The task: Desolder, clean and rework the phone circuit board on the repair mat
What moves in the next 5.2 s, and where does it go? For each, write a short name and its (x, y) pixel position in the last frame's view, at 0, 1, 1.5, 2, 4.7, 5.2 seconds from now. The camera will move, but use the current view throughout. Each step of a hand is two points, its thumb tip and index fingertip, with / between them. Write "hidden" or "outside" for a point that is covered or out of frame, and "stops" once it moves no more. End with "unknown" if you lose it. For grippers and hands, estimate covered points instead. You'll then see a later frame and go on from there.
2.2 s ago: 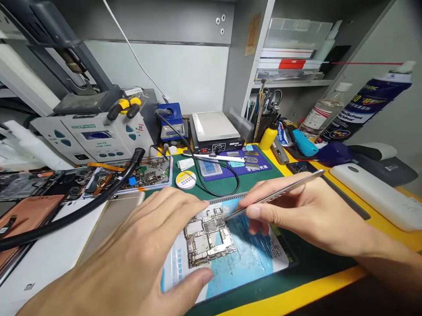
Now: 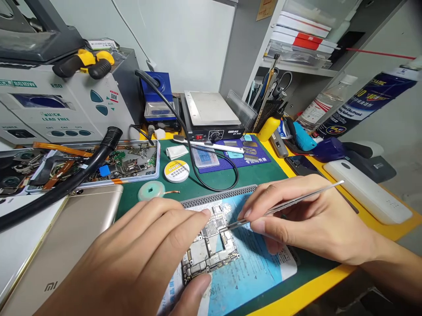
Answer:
metal tweezers: (282, 206) (284, 208) (289, 207) (306, 206) (312, 223) (314, 228)
left hand: (189, 254)/(205, 219) (188, 254)/(206, 225) (187, 253)/(205, 230) (191, 251)/(204, 238) unknown
right hand: (248, 237)/(247, 229) (253, 230)/(253, 228) (254, 219)/(258, 231) (256, 218)/(264, 231) (248, 232)/(257, 246) (251, 234)/(256, 249)

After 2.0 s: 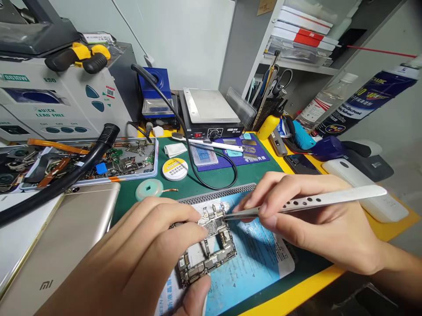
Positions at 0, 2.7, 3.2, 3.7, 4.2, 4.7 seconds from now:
metal tweezers: (305, 204) (311, 222) (312, 226) (307, 222) (297, 236) (300, 249)
right hand: (254, 216)/(263, 229) (246, 230)/(255, 244) (249, 233)/(254, 247) (245, 235)/(254, 247) (237, 260)/(249, 261) (237, 266)/(240, 270)

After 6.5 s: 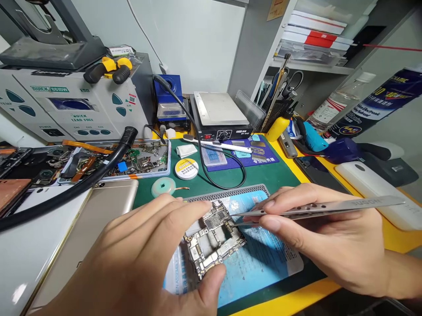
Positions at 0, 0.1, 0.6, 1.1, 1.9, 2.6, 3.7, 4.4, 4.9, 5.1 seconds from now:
metal tweezers: (316, 209) (316, 208) (316, 207) (312, 187) (329, 199) (299, 219) stops
phone circuit board: (214, 238) (214, 238) (214, 238) (215, 241) (212, 249) (216, 246) stops
left hand: (202, 246)/(203, 209) (201, 247)/(203, 210) (206, 247)/(208, 215) (229, 270)/(212, 218) (203, 265)/(212, 213) (205, 255)/(210, 223) (200, 258)/(209, 226) (205, 258)/(210, 225) stops
right hand: (254, 215)/(268, 215) (252, 216)/(266, 216) (251, 214)/(267, 215) (246, 209)/(263, 206) (259, 243)/(266, 219) (231, 237)/(241, 227) (237, 230)/(235, 233) (236, 227)/(238, 229) stops

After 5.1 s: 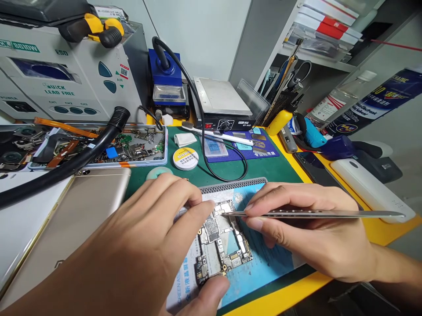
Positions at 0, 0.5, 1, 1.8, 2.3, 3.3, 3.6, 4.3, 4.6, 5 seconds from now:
right hand: (244, 218)/(245, 222) (244, 219)/(244, 224) (241, 223)/(241, 225) (241, 221)/(241, 225) (241, 221)/(242, 225) (245, 221)/(241, 227) (246, 221)/(244, 227) (245, 219)/(242, 225) (243, 223)/(244, 230) (244, 223)/(242, 230)

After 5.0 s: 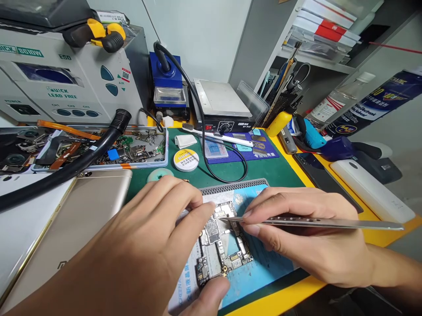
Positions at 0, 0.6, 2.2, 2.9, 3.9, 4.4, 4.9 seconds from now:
metal tweezers: (313, 223) (328, 177) hidden hidden hidden hidden hidden
black soldering iron: (162, 58) (162, 58) (162, 58) (201, 15) (322, 48) (280, 102) (300, 103)
left hand: (208, 254)/(215, 218) (201, 256)/(215, 225) (219, 238)/(207, 208) (222, 238)/(209, 208) (213, 264)/(212, 223) (272, 127)/(263, 85) (267, 133)/(275, 92)
right hand: (244, 224)/(243, 231) (258, 181)/(267, 173) (120, 72)/(143, 81) outside outside/(334, 37) (265, 87)/(263, 115) unknown

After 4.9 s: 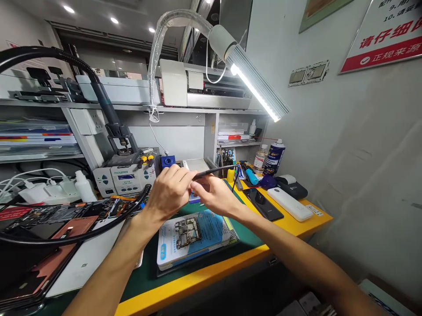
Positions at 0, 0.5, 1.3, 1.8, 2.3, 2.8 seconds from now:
black soldering iron: (195, 176) (176, 175) (169, 172) (179, 178) (199, 173) (211, 191)
left hand: (196, 183)/(194, 173) (177, 177)/(177, 170) (175, 175)/(173, 166) (188, 179)/(186, 174) (184, 177)/(181, 161) (175, 237)/(175, 217)
right hand: (192, 187)/(190, 190) (215, 192)/(218, 192) (215, 180)/(217, 180) (177, 191)/(180, 187) (199, 160)/(203, 173) (206, 178)/(206, 187)

